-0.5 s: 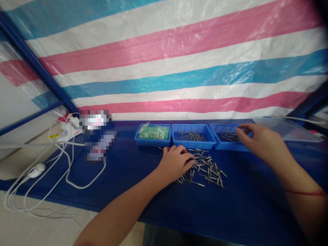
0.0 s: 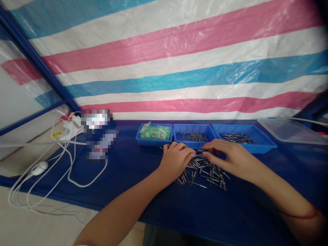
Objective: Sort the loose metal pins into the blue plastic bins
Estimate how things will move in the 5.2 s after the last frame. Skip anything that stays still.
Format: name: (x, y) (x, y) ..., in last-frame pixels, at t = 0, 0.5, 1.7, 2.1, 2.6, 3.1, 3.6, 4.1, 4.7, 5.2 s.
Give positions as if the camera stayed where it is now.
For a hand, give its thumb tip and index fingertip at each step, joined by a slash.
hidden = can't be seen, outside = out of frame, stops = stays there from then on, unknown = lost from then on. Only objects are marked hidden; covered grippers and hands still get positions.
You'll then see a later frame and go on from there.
metal pin: hidden (199, 151) (227, 125) hidden hidden hidden hidden hidden hidden hidden
metal pin: hidden hidden hidden hidden (196, 159) (198, 149) (195, 147) (195, 147) hidden hidden
left hand: (196, 155)/(196, 156) (200, 156)/(201, 154) (198, 160)/(196, 154) (195, 160)/(191, 159) (196, 160)/(191, 160) (196, 151)/(196, 148) (193, 146)/(194, 144) (193, 148)/(195, 149) (211, 191)/(211, 172) (206, 176)/(202, 174)
right hand: (206, 154)/(203, 153) (201, 152)/(200, 152) (231, 130)/(232, 133) (219, 135)/(220, 134) (199, 156)/(198, 157) (201, 152)/(196, 151) (196, 153)/(194, 151) (202, 149)/(199, 149) (238, 127)/(239, 122) (211, 146)/(206, 147)

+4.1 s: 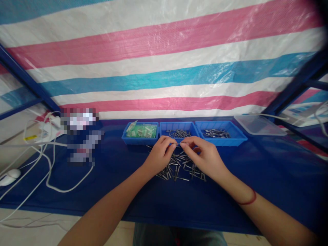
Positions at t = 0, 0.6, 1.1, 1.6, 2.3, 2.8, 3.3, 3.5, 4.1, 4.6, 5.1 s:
metal pin: hidden hidden hidden hidden (179, 146) (180, 143) (211, 124) hidden hidden hidden hidden
left hand: (175, 145)/(178, 146) (192, 185)/(192, 167) (187, 171)/(185, 169) (183, 156)/(182, 156) (177, 145)/(178, 146) (177, 146)/(179, 146) (188, 164)/(187, 154) (191, 179)/(190, 166) (182, 151)/(182, 151) (183, 151)/(183, 144) (181, 149)/(181, 147)
right hand: (183, 146)/(181, 146) (214, 124)/(216, 119) (191, 143)/(187, 144) (185, 151)/(182, 153) (180, 150)/(179, 154) (185, 146)/(183, 144) (214, 126)/(213, 125) (220, 124)/(219, 121) (186, 148)/(182, 143) (184, 147)/(181, 147) (183, 146)/(184, 146)

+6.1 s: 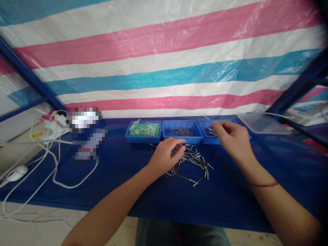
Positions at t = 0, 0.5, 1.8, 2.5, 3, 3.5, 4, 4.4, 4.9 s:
pile of loose metal pins: (186, 161) (186, 161) (186, 161) (186, 161) (179, 157) (180, 158) stops
left hand: (185, 149)/(186, 141) (203, 194)/(197, 178) (184, 147)/(183, 146) (165, 148)/(163, 142) (173, 169)/(165, 146) (178, 171)/(169, 152) (185, 168)/(180, 151) (162, 161)/(165, 152) (174, 139)/(179, 137)
right hand: (211, 125)/(208, 130) (211, 126)/(209, 129) (187, 143)/(186, 143) (213, 138)/(213, 134) (193, 181)/(192, 155) (191, 170)/(185, 158) (186, 162)/(182, 153) (174, 191)/(169, 173) (171, 165)/(171, 165)

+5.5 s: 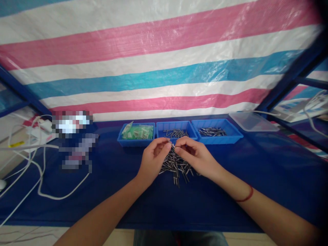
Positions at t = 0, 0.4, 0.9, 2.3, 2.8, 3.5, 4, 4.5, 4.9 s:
metal pin: hidden hidden hidden hidden (167, 152) (173, 149) (171, 146) hidden hidden
left hand: (170, 145)/(169, 141) (171, 147)/(171, 148) (169, 146)/(170, 145) (164, 168)/(162, 168) (165, 150)/(165, 156) (174, 154)/(175, 154) (171, 152)/(170, 149) (175, 189)/(174, 177) (177, 177)/(178, 176)
right hand: (176, 149)/(176, 151) (175, 152)/(173, 152) (179, 148)/(180, 147) (181, 147)/(178, 148) (174, 156)/(173, 156) (175, 151)/(173, 151) (179, 147)/(176, 150) (205, 125)/(206, 124) (186, 141)/(184, 141)

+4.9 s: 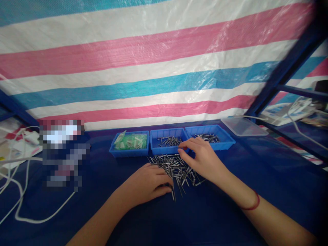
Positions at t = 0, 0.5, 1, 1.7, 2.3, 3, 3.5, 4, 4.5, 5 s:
metal pin: hidden (165, 159) (168, 160) (172, 145) hidden hidden hidden hidden hidden hidden
left hand: (172, 191)/(173, 190) (159, 158)/(162, 159) (167, 165)/(169, 162) (166, 167)/(168, 158) (170, 196)/(175, 197) (172, 185)/(171, 184) (166, 167)/(170, 168) (170, 168)/(172, 169) (166, 164)/(165, 158) (182, 210)/(183, 198)
right hand: (180, 150)/(179, 150) (170, 166)/(168, 167) (171, 160)/(170, 163) (181, 149)/(180, 153) (187, 143)/(185, 140) (174, 162)/(172, 163) (171, 163)/(171, 165) (169, 162)/(170, 164) (174, 159)/(173, 164) (194, 137)/(198, 134)

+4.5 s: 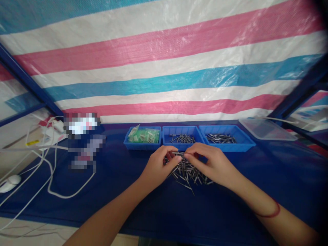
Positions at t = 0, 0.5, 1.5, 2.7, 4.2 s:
left hand: (180, 158)/(178, 153) (194, 203)/(194, 192) (184, 163)/(185, 164) (186, 178)/(185, 176) (176, 154)/(179, 152)
right hand: (188, 154)/(187, 158) (210, 135)/(213, 132) (187, 158)/(186, 163) (216, 133)/(219, 130) (182, 157)/(179, 158)

